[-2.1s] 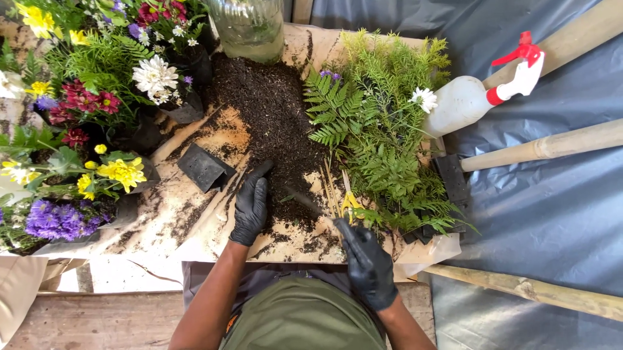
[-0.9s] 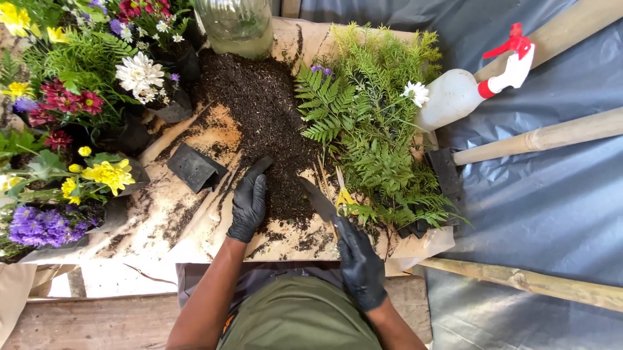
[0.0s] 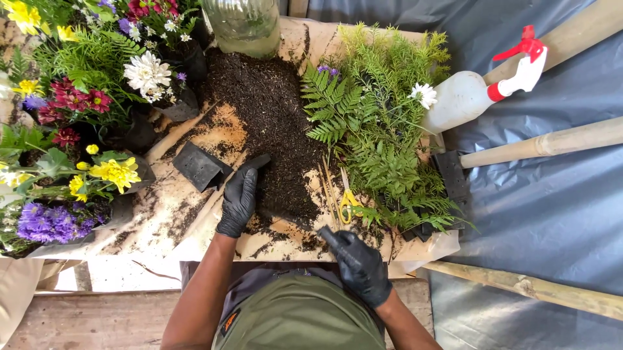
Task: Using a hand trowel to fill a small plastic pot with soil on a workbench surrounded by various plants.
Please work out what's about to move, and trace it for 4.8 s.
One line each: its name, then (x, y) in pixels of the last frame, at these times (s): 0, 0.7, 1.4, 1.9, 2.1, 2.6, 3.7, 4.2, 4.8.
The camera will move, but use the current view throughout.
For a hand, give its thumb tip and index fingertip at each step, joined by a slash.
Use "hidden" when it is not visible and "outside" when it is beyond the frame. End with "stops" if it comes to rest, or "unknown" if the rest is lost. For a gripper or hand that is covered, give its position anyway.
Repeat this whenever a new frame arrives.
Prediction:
black hand trowel: (310, 227) (312, 243) (343, 227) (315, 203) (309, 204) (337, 223) (306, 195) stops
small black plastic pot: (201, 166) (201, 166) (201, 166) (201, 166) (201, 166) (201, 166) (201, 166) (199, 158) (187, 161)
left hand: (253, 170)/(268, 158) (238, 172)/(253, 159) (265, 174)/(269, 159) (263, 177)/(268, 162) (262, 178)/(268, 162) (267, 175)/(272, 160) (284, 175)/(278, 154) (222, 176)/(210, 154) (214, 163)/(206, 153)
right hand: (338, 253)/(328, 237) (347, 259)/(344, 244) (358, 262)/(362, 239) (341, 239)/(343, 226) (334, 240)/(339, 223) (351, 262)/(356, 239) (316, 214)/(317, 202) (320, 216)/(323, 202) (333, 212)/(328, 201)

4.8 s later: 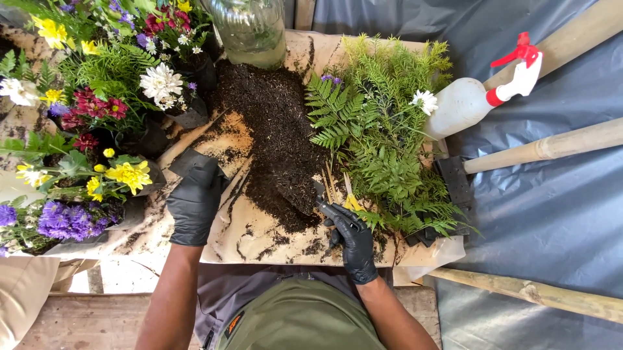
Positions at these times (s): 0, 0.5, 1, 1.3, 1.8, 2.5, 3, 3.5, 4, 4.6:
black hand trowel: (313, 196) (310, 197) (306, 197) (308, 192) (279, 171) (304, 234) (305, 178) (316, 186) (307, 196) (294, 181)
small black plastic pot: (199, 167) (248, 172) (259, 178) (265, 177) (258, 177) (251, 171) (258, 186) (267, 186) (268, 190) (265, 181)
left hand: (224, 169)/(217, 161) (247, 165)/(250, 155) (256, 168)/(254, 162) (260, 170)/(257, 155) (244, 167)/(243, 158) (230, 158)/(231, 152) (242, 171)/(243, 167) (251, 167)/(252, 163) (261, 166)/(259, 163) (248, 168)/(249, 166)
right hand: (337, 218)/(333, 207) (340, 215)/(334, 203) (335, 215)/(329, 205) (337, 201)/(334, 194) (286, 165)/(288, 159) (337, 235)/(323, 238) (326, 193)/(323, 186) (353, 197)/(348, 190) (346, 194)/(341, 190) (321, 202)/(321, 187)

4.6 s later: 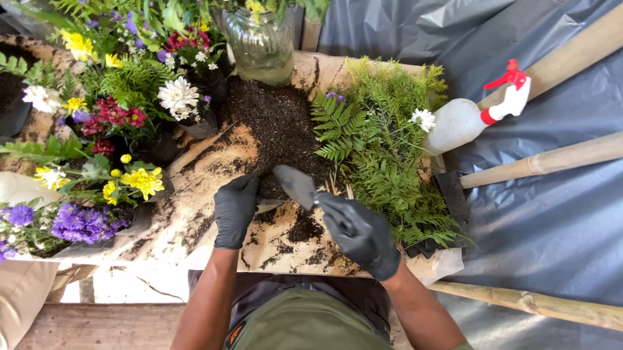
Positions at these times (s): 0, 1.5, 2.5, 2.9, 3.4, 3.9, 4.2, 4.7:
black hand trowel: (302, 191) (290, 184) stops
small black plastic pot: (272, 192) (260, 199) (283, 203) (283, 206) (272, 207) (277, 208) (279, 208) (273, 211)
thin wooden stick: hidden (335, 214) (331, 214) (329, 213) (336, 210) (343, 214) (337, 213) (285, 201)
left hand: (255, 179)/(255, 177) (240, 189)/(236, 179) (273, 190)/(277, 184) (268, 198)/(268, 175) (254, 194)/(254, 175) (263, 195)/(261, 184) (268, 194)/(270, 191) (277, 212)/(272, 199)
right hand: (328, 211)/(328, 196) (345, 247)/(356, 244) (343, 246)/(351, 244) (336, 241)/(339, 239) (346, 245)/(340, 240) (348, 241)/(347, 223) (352, 215)/(345, 212) (284, 203)/(287, 198)

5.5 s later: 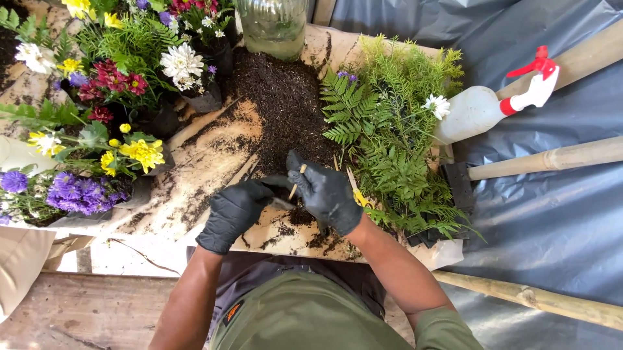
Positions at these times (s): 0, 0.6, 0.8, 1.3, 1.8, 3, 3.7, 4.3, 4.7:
thin wooden stick: (297, 183) (297, 181) (296, 180) (297, 183) (293, 182) (296, 187) (283, 179) (297, 185) (294, 184)
left hand: (282, 196)/(282, 185) (285, 200)/(284, 186) (282, 201)/(281, 187) (290, 206)/(285, 193) (287, 201)/(283, 195) (286, 213)/(286, 198) (278, 201)/(280, 195) (287, 198)/(281, 164) (280, 189)/(277, 179)
right hand: (297, 183)/(298, 175) (294, 180)/(296, 170) (296, 179)/(297, 168) (298, 178)/(302, 177) (291, 180)/(294, 182) (295, 187)/(298, 186) (284, 184)/(286, 178) (297, 187)/(301, 183) (289, 187)/(291, 184)

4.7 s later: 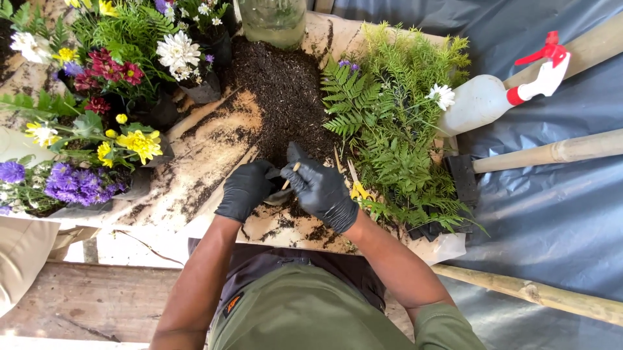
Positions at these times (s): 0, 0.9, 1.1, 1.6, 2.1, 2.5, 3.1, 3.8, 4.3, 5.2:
thin wooden stick: (291, 176) (288, 178) (293, 176) (284, 178) (282, 178) (278, 178) (281, 182) (285, 184) (296, 185) (296, 175)
left hand: (279, 181)/(276, 171) (274, 178)/(274, 167) (273, 191)/(267, 171) (281, 192)/(276, 178) (277, 201)/(278, 192) (273, 198)/(274, 191) (275, 197)/(275, 191) (281, 199)/(280, 190) (279, 189)/(279, 167) (260, 185)/(264, 159)
right hand: (286, 179)/(289, 175) (293, 177)/(294, 177) (292, 172)/(295, 172) (277, 184)/(279, 184) (277, 178)/(278, 177) (283, 180)/(284, 180) (282, 178)/(283, 179) (291, 181)/(292, 177) (296, 184)/(299, 183) (297, 172)/(299, 166)

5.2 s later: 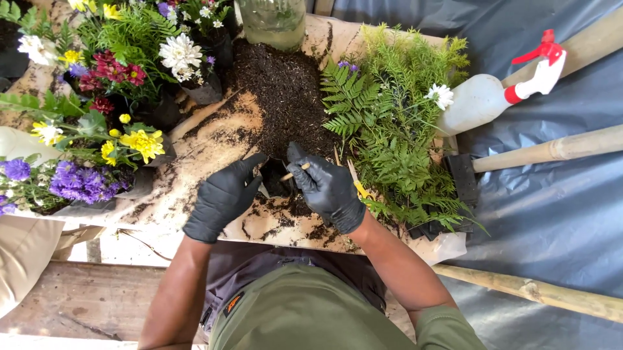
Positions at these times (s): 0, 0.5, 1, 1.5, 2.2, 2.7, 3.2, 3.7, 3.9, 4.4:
small black plastic pot: (275, 180) (283, 180) (275, 188) (276, 193) (273, 187) (271, 188) (274, 190) (270, 192) stops
thin wooden stick: (295, 172) (300, 164) (294, 177) (287, 180) (287, 182) (283, 186) (285, 186) (275, 187) (270, 183) (284, 180)
left hand: (260, 182)/(263, 157) (277, 197)/(281, 190) (283, 207)/(286, 192) (277, 202)/(273, 189) (276, 191)/(268, 164) (274, 191)/(263, 168) (275, 181)/(263, 174) (265, 179)/(260, 169) (265, 179)/(262, 171) (261, 191)/(252, 182)
right hand: (296, 170)/(298, 164) (301, 166)/(302, 161) (298, 167)/(298, 169) (284, 181)/(285, 180) (290, 181)/(289, 172) (273, 184)/(271, 178) (282, 183)/(287, 190) (270, 180)/(271, 184) (265, 183)/(267, 183) (282, 178)/(284, 178)

